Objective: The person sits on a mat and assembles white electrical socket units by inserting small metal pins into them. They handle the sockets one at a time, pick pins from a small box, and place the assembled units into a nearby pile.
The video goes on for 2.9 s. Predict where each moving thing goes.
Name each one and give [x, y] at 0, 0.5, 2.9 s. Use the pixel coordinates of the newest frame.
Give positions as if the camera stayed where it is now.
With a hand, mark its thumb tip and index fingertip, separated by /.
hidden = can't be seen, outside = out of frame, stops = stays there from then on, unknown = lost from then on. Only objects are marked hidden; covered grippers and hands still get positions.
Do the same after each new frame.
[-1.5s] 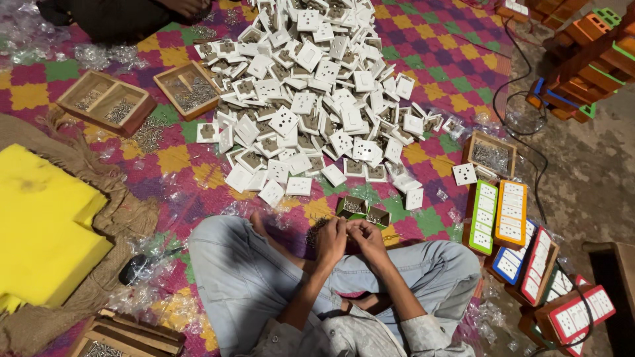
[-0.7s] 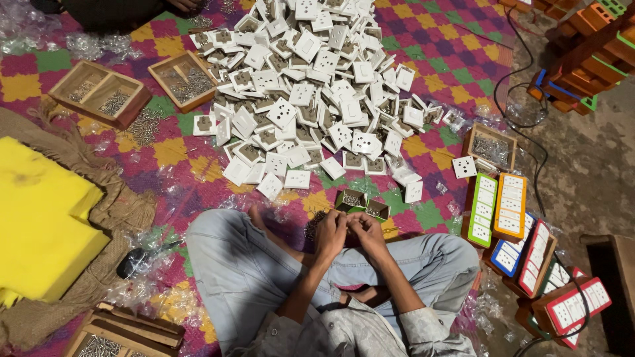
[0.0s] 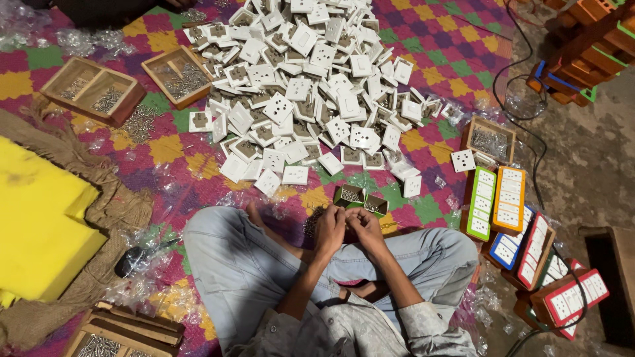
orange-rimmed socket board: [510, 198] [510, 198] [511, 223]
left hand: [342, 207]/[341, 213] [347, 210]/[344, 217] [324, 223]/[322, 237]
right hand: [347, 213]/[343, 213] [348, 214]/[344, 211] [502, 207]/[535, 227]

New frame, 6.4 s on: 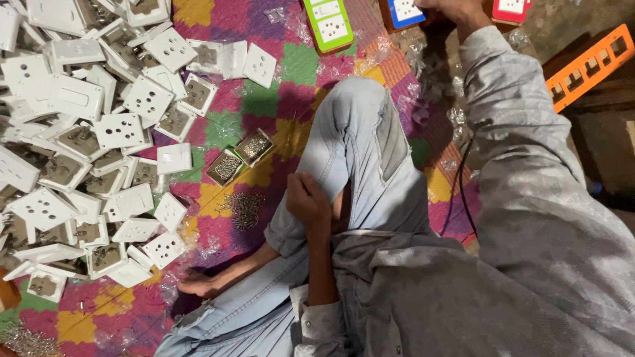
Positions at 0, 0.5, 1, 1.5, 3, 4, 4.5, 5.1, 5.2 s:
left hand: [304, 172]/[307, 183] [304, 171]/[306, 183] [303, 170]/[307, 182] [305, 170]/[307, 178] [301, 147]/[302, 154] [286, 152]/[286, 156] [271, 160]/[270, 164] [299, 153]/[299, 160] [300, 153]/[301, 159]

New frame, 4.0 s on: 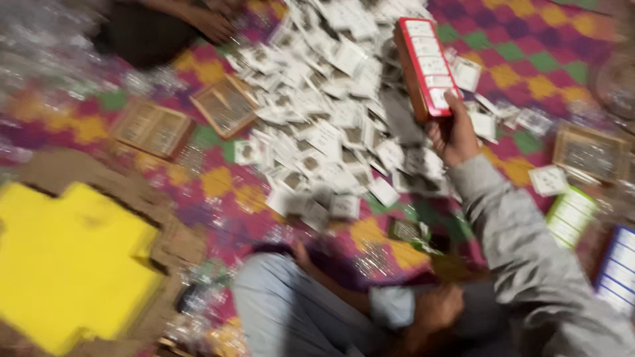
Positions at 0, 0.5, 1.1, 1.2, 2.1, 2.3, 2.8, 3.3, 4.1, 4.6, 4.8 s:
green-rimmed socket board: [570, 218] [570, 218] [570, 218] [570, 218] [570, 218] [570, 218] [570, 218] [564, 219] [556, 205] [421, 103] [388, 36]
red-rimmed socket board: [429, 67] outside hidden hidden hidden hidden hidden hidden hidden hidden hidden
left hand: [458, 281]/[449, 283] [452, 274]/[443, 274] [467, 293]/[456, 296] [466, 294]/[457, 297] [450, 277]/[445, 280] [449, 278]/[443, 283] [454, 279]/[446, 284] [453, 279]/[446, 285] [452, 281]/[446, 286] [458, 280]/[451, 283] [451, 270]/[446, 271]
right hand: [446, 88]/[432, 89] [348, 59]/[346, 55] [468, 241]/[463, 226] [495, 252]/[493, 237] [608, 268]/[530, 266] [582, 225]/[556, 227] [548, 241]/[578, 240] [518, 234]/[574, 217] [596, 222]/[553, 200] [436, 103]/[422, 100] [380, 34]/[401, 29]

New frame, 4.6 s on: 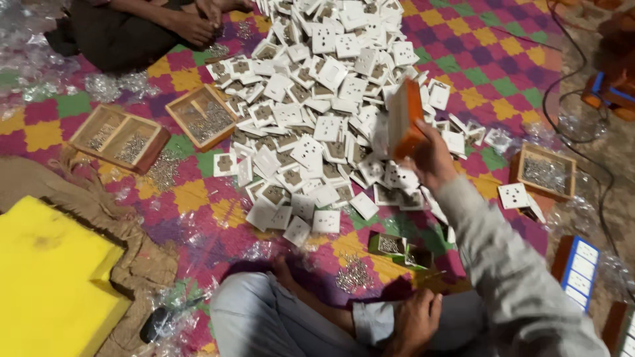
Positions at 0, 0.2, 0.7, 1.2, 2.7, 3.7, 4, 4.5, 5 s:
green-rimmed socket board: [405, 119] [366, 52] hidden hidden hidden hidden hidden hidden hidden
left hand: [441, 293]/[434, 296] [435, 283]/[429, 284] [442, 298]/[435, 302] [441, 298]/[431, 305] [434, 295]/[427, 301] [424, 288]/[419, 296] [424, 287]/[417, 293] [421, 292]/[413, 294] [412, 303]/[410, 307]
right hand: [421, 120]/[406, 116] [367, 51]/[384, 47] [340, 111]/[342, 93] [414, 246]/[411, 230] [456, 258]/[458, 250] [448, 264]/[450, 255] [446, 264]/[448, 255] [486, 243]/[491, 242] [568, 304]/[615, 305]

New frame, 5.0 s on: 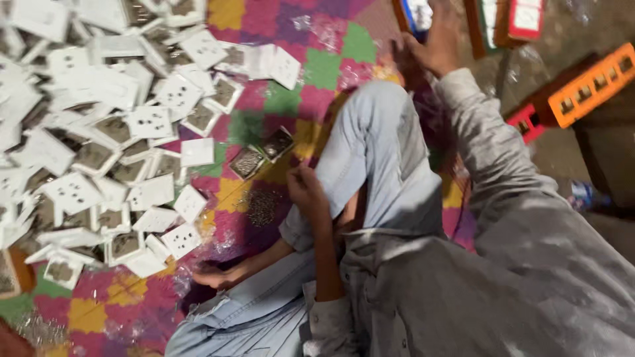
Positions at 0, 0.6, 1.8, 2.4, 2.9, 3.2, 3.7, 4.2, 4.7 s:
blue-rimmed socket board: [416, 14] outside [2, 52] outside outside hidden hidden hidden hidden
left hand: [304, 167]/[309, 167] [304, 147]/[303, 152] [307, 145]/[305, 151] [317, 140]/[315, 146] [307, 146]/[307, 152] stops
right hand: [395, 25]/outside outside [93, 41]/[102, 40] outside outside unknown

